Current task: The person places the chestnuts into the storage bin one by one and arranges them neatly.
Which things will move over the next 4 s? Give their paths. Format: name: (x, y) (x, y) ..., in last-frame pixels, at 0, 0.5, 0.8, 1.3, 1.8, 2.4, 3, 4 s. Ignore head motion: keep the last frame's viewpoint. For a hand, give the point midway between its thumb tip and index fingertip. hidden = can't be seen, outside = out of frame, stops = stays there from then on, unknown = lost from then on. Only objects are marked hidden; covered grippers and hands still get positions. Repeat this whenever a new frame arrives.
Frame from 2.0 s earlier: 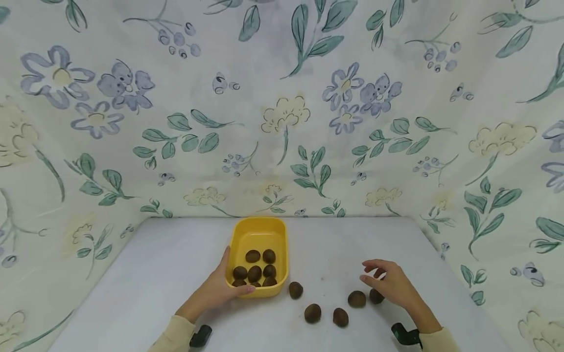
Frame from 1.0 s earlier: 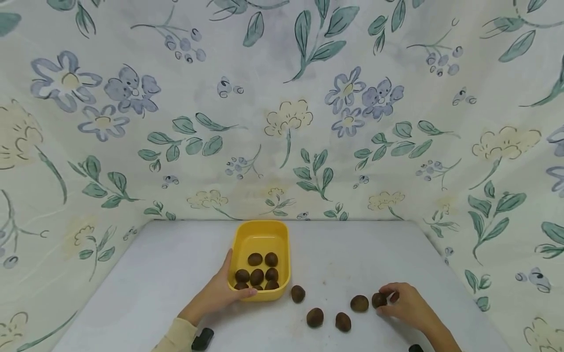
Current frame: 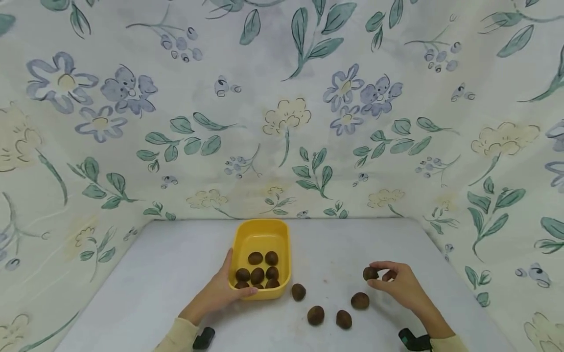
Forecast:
brown chestnut: (370, 274) (343, 256) (326, 248) (307, 235) (291, 234) (279, 235) (274, 240) (272, 246)
right hand: (352, 271) (328, 255) (311, 247) (293, 235) (278, 233) (265, 235) (260, 239) (257, 246)

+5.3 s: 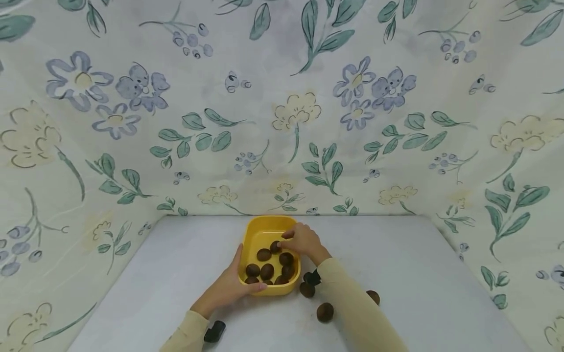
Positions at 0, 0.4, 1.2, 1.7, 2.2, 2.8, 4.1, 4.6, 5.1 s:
brown chestnut: (307, 289) (307, 289) (307, 289) (307, 289) (306, 288) (311, 275) (297, 242) (286, 243) (280, 251)
right hand: (267, 240) (282, 226) (297, 266) (292, 286) (289, 288) (294, 275) (284, 241) (273, 242) (266, 249)

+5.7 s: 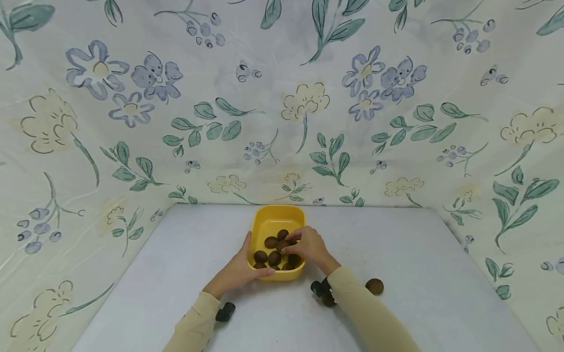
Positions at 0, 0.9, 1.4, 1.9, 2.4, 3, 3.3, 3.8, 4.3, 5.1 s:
brown chestnut: (375, 286) (375, 286) (375, 286) (375, 286) (375, 286) (375, 286) (375, 286) (375, 286) (373, 287) (361, 255)
right hand: (270, 244) (270, 250) (270, 247) (285, 229) (312, 231) (346, 248) (356, 260) (358, 282) (359, 286) (349, 255)

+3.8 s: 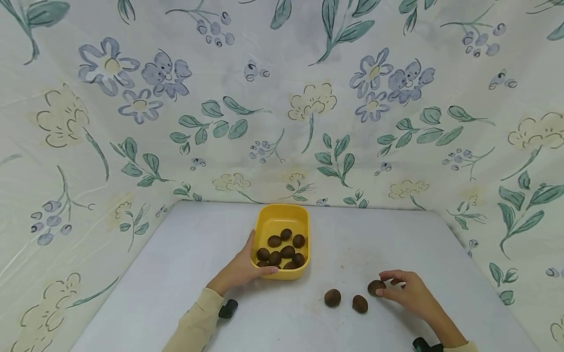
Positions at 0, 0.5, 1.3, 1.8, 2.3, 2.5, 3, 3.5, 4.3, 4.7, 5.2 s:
brown chestnut: (376, 288) (376, 287) (365, 256) (345, 231) (328, 216) (321, 212) (308, 213) (301, 217) (296, 225) (295, 227) (295, 230)
right hand: (361, 282) (362, 287) (352, 256) (332, 231) (316, 216) (310, 213) (296, 212) (289, 215) (282, 225) (282, 228) (281, 230)

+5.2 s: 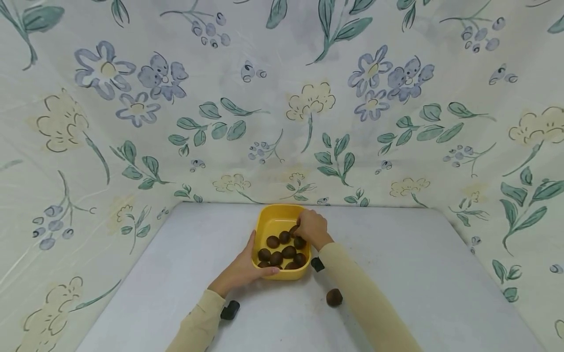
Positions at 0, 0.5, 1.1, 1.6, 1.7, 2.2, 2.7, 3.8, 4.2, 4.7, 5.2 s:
brown chestnut: (334, 297) (334, 297) (334, 297) (334, 297) (334, 297) (334, 297) (334, 297) (332, 297) (332, 289) (334, 263) (328, 243)
right hand: (282, 231) (282, 228) (294, 215) (312, 232) (316, 237) (325, 266) (323, 287) (318, 295) (318, 288) (320, 264) (314, 244)

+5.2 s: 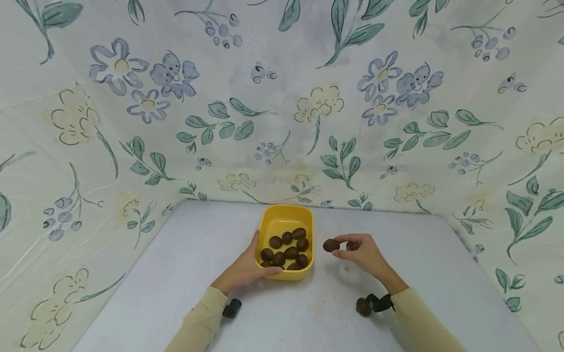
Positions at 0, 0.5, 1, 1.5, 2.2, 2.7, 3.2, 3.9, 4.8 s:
brown chestnut: (331, 245) (321, 228) (311, 220) (304, 219) (299, 219) (300, 222) stops
right hand: (318, 246) (308, 228) (300, 221) (292, 218) (286, 218) (286, 221) (286, 223) stops

